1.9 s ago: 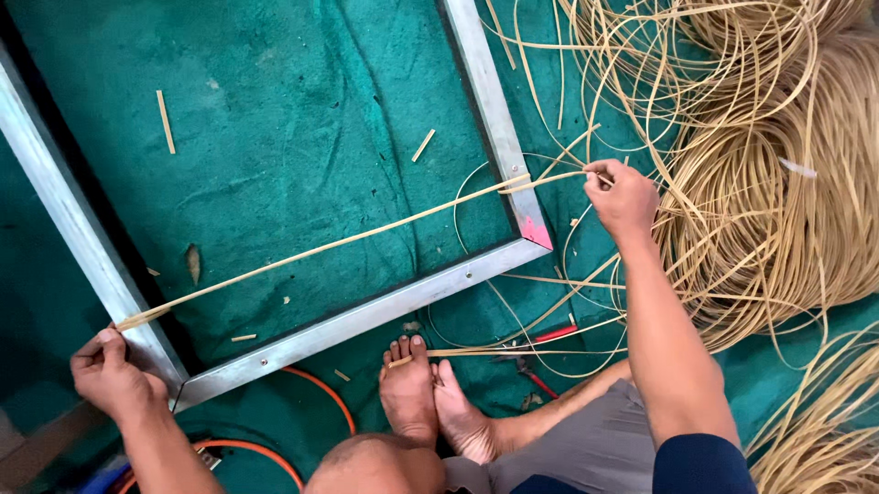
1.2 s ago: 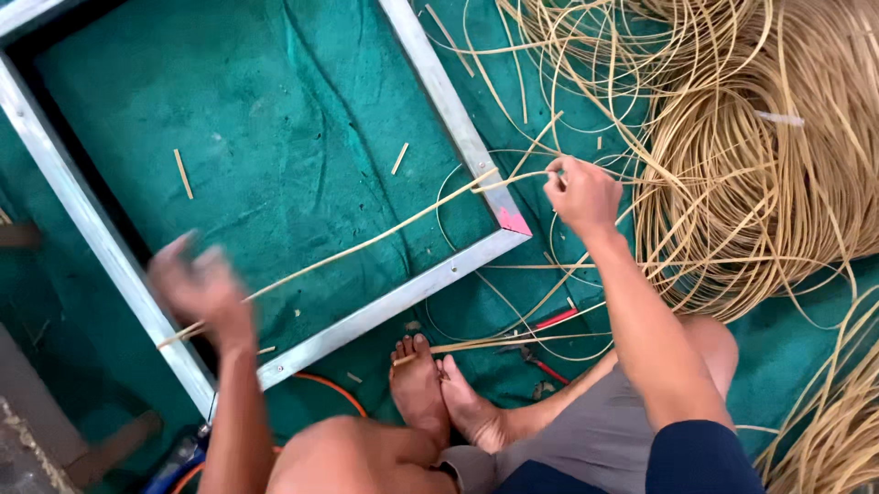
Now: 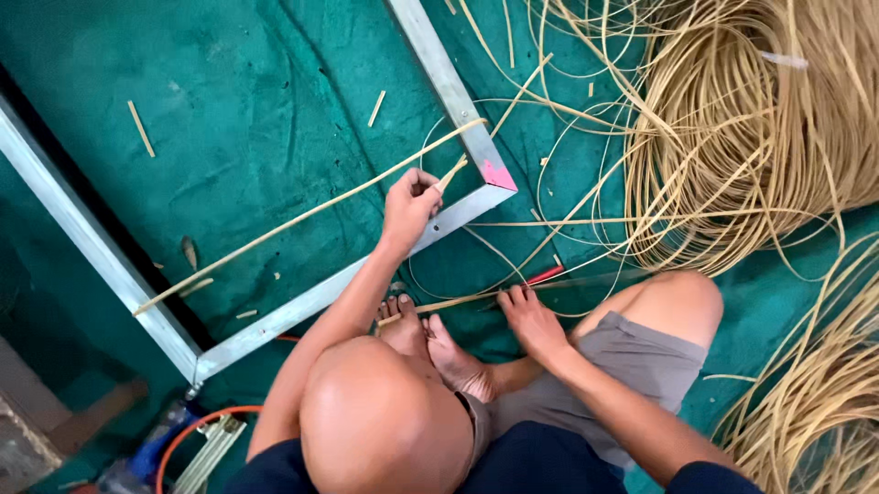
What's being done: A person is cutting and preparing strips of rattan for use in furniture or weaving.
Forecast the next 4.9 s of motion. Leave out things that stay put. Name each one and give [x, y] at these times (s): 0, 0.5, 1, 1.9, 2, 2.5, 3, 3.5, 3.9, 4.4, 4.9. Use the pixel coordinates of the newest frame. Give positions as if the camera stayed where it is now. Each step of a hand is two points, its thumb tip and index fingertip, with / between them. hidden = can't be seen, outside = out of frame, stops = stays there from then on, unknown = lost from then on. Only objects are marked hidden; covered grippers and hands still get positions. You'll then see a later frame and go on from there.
square metal frame: [227, 123] [227, 123] [227, 123] [227, 123] [227, 123] [227, 123] [227, 123] [227, 123] [215, 127] [157, 53] [130, 8]
red-handled cutters: [525, 287] [528, 319] [474, 216] [459, 219] [458, 216] [459, 218] [511, 268] [521, 293] stops
long rattan strip with folded ends: [313, 213] [313, 213] [313, 213] [313, 213] [313, 213] [313, 213] [313, 213] [310, 276] [166, 366] hidden hidden
short folded rattan piece: [449, 176] [443, 185] [452, 181] [455, 184] [455, 184] [457, 185] [436, 199] hidden hidden hidden hidden
left hand: [440, 191]/[441, 190] [432, 199]/[431, 194] [446, 196]/[446, 191] [450, 197]/[449, 188] [450, 196]/[449, 188] [451, 196]/[450, 189] [411, 223]/[419, 213] [199, 274]/[205, 269] [218, 369]/[234, 361] [191, 245]/[183, 248] [255, 156]/[271, 154]
right hand: [513, 323]/[508, 304] [523, 331]/[514, 320] [458, 226]/[459, 209] [451, 228]/[454, 219] [451, 229]/[454, 221] [452, 233]/[457, 223] [492, 268]/[508, 239] [449, 242]/[442, 214] [424, 254]/[401, 231] [363, 155]/[340, 130] [426, 292]/[415, 293]

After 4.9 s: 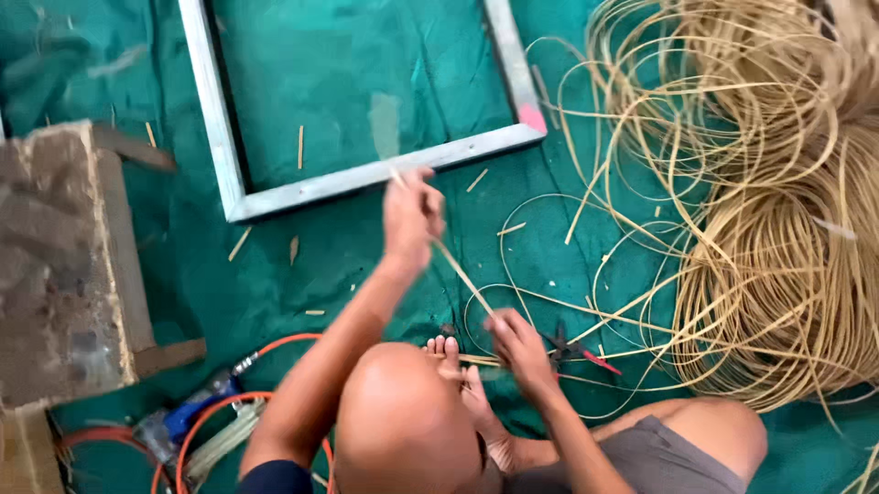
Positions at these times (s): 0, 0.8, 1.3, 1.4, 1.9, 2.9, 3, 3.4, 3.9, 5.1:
red-handled cutters: [569, 353] [569, 353] [569, 353] [569, 353] [569, 353] [626, 327] [657, 334] [670, 378] [633, 355] [558, 393]
straight rattan measuring strip: [481, 361] [481, 361] [481, 361] [485, 359] [518, 346] [669, 383] [672, 388] [660, 384] [625, 372] [689, 380]
looped bunch of rattan strands: [460, 272] [509, 278] [518, 267] [506, 291] [584, 261] [659, 172] [662, 176] [666, 178] [641, 174] [686, 199]
left hand: [416, 172]/[426, 174] [497, 293]/[493, 311] [497, 296]/[490, 301] [490, 320]/[483, 322] [568, 286]/[578, 290] [645, 168]/[670, 169] [651, 176]/[676, 180] [650, 182]/[667, 193] [626, 186]/[637, 197] [674, 208]/[689, 217]
right hand: [493, 323]/[481, 323] [544, 249]/[531, 243] [473, 367]/[471, 357] [480, 359]/[480, 355] [588, 329]/[584, 333] [621, 328]/[645, 328] [629, 334]/[647, 325] [674, 367]/[677, 325] [665, 360]/[659, 314] [636, 345]/[631, 357]

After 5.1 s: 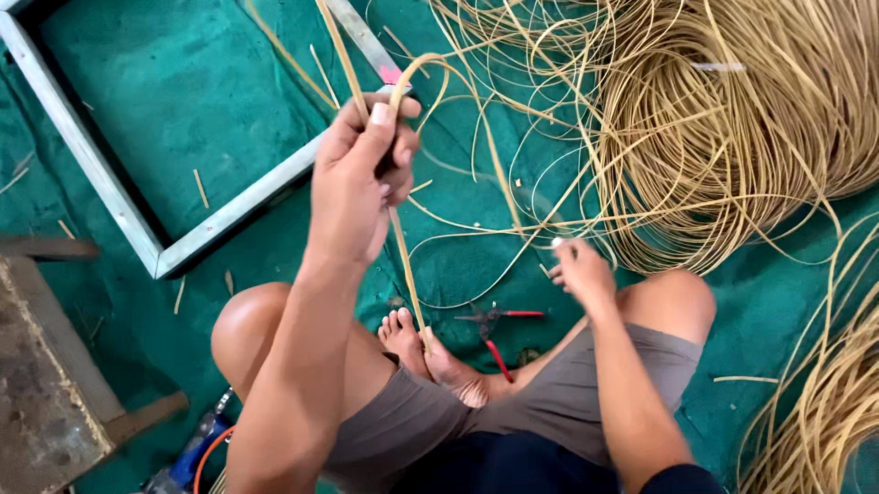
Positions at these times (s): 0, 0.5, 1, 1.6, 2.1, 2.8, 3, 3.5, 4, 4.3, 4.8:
straight rattan measuring strip: [404, 254] [334, 211] [481, 221] hidden hidden hidden hidden hidden hidden hidden hidden
looped bunch of rattan strands: [396, 93] [143, 143] [455, 116] [522, 181] [588, 185] [454, 173] [479, 143] [403, 157] [438, 181] [420, 178] [481, 187]
left hand: [386, 106]/[414, 109] [193, 142]/[208, 139] [458, 122]/[466, 121] [536, 191]/[543, 189] [568, 249]/[565, 266] [350, 69]/[369, 77] [490, 156]/[508, 163] [394, 122]/[413, 121] [439, 147]/[452, 146] [425, 113]/[441, 114] [472, 194]/[479, 196]
right hand: [546, 250]/[551, 262] outside [531, 244]/[493, 230] [590, 212]/[562, 199] [591, 200]/[568, 203] [616, 246]/[609, 227] [505, 231]/[494, 201] [484, 321]/[480, 317] [457, 295]/[453, 301] [457, 352]/[443, 346] [505, 186]/[490, 160]

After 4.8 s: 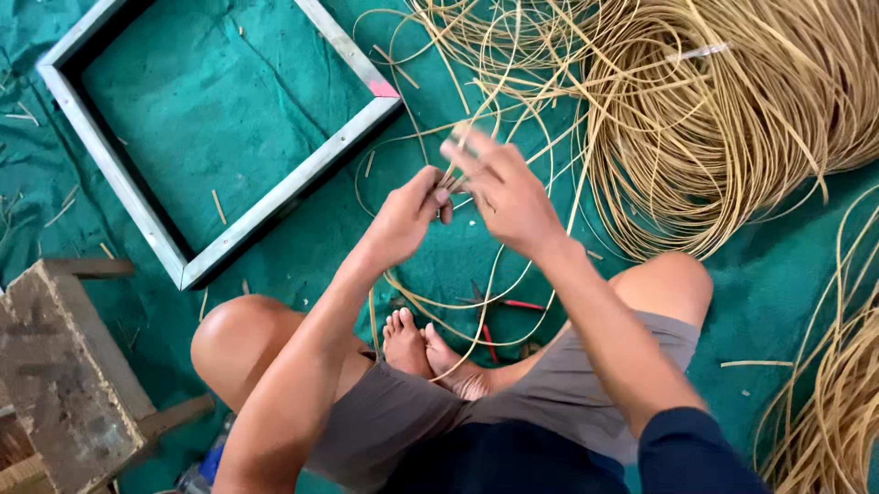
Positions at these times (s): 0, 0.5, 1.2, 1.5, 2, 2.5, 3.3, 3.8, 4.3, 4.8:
looped bunch of rattan strands: [448, 181] [466, 193] [473, 217] [487, 212] [668, 165] [597, 192] [625, 198] [618, 199] [492, 215] [520, 129]
left hand: [444, 190]/[451, 191] [465, 202]/[462, 207] [465, 218]/[464, 230] [461, 200]/[482, 196] [379, 286]/[381, 288] [369, 310]/[357, 281] [420, 327]/[415, 314] [391, 304]/[380, 273] [364, 186]/[350, 194] [543, 124]/[559, 147]
right hand: [467, 179]/[449, 155] [471, 194]/[464, 190] [486, 207]/[483, 215] [531, 183]/[523, 197] [716, 145]/[691, 137] [600, 183]/[592, 180] [641, 176]/[625, 183] [640, 175]/[625, 182] [619, 178]/[603, 187] [550, 177]/[529, 194]

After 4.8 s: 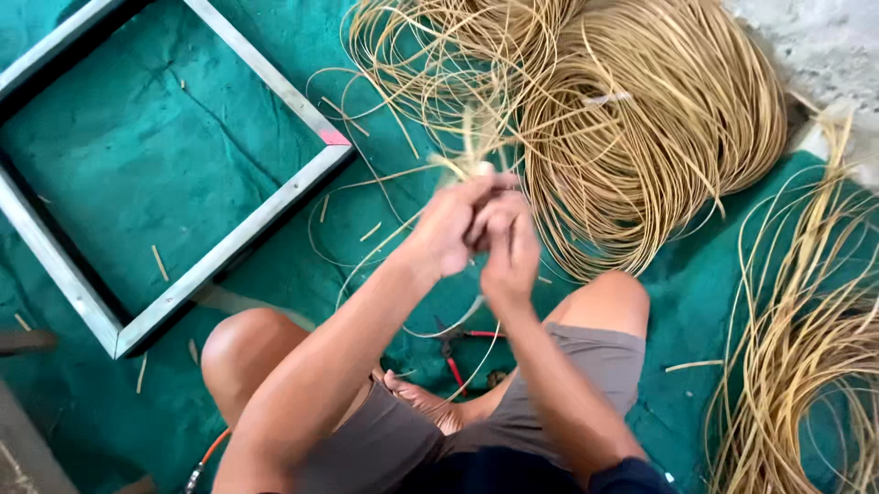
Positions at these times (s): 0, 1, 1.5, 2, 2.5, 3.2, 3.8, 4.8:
looped bunch of rattan strands: [474, 172] [357, 190] [377, 182] [396, 230] [458, 212] [482, 178] [518, 185] [377, 197]
left hand: [493, 167]/[509, 186] [251, 69]/[275, 85] [354, 128]/[381, 141] [414, 166]/[427, 184] [437, 218]/[431, 235] [470, 190]/[485, 191] [448, 150]/[480, 177] [315, 94]/[336, 121]
right hand: [505, 212]/[487, 228] [444, 274]/[443, 278] [413, 245]/[400, 222] [427, 297]/[413, 292] [461, 223]/[465, 208] [484, 199]/[487, 147] [527, 191]/[490, 204] [451, 279]/[453, 284]

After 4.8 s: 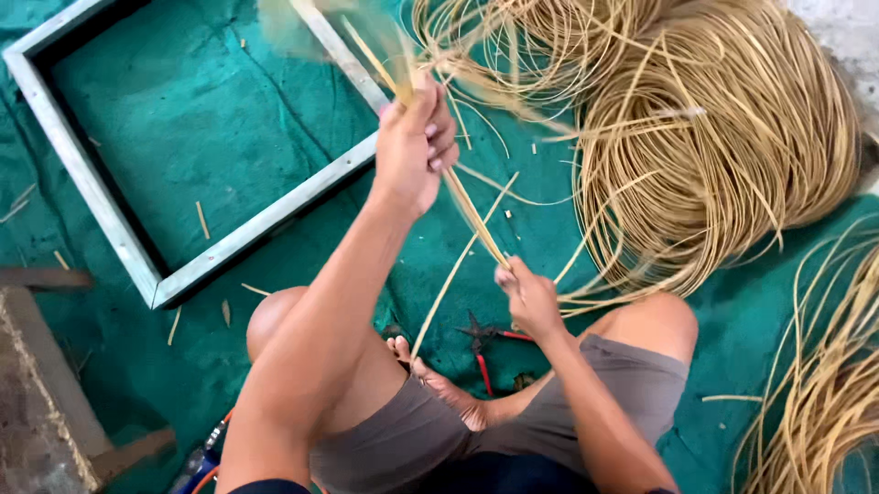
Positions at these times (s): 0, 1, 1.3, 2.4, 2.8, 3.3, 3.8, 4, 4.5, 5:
looped bunch of rattan strands: [453, 185] [507, 166] [421, 197] [440, 193] [583, 171] [452, 191] [485, 194] [465, 182] [495, 192] [506, 188]
left hand: [424, 72]/[439, 102] [542, 154]/[556, 147] [409, 79]/[417, 85] [411, 79]/[440, 105] [537, 156]/[572, 220] [341, 28]/[363, 55] [503, 112]/[511, 130] [486, 72]/[493, 91] [519, 124]/[531, 145] [528, 182]/[526, 204]
right hand: [505, 277]/[506, 282] [523, 192]/[518, 195] [508, 230]/[509, 238] [449, 227]/[445, 204] [692, 125]/[651, 119] [645, 247]/[628, 251] [491, 234]/[476, 248] [486, 286]/[485, 293] [502, 218]/[485, 218] [526, 220]/[552, 190]

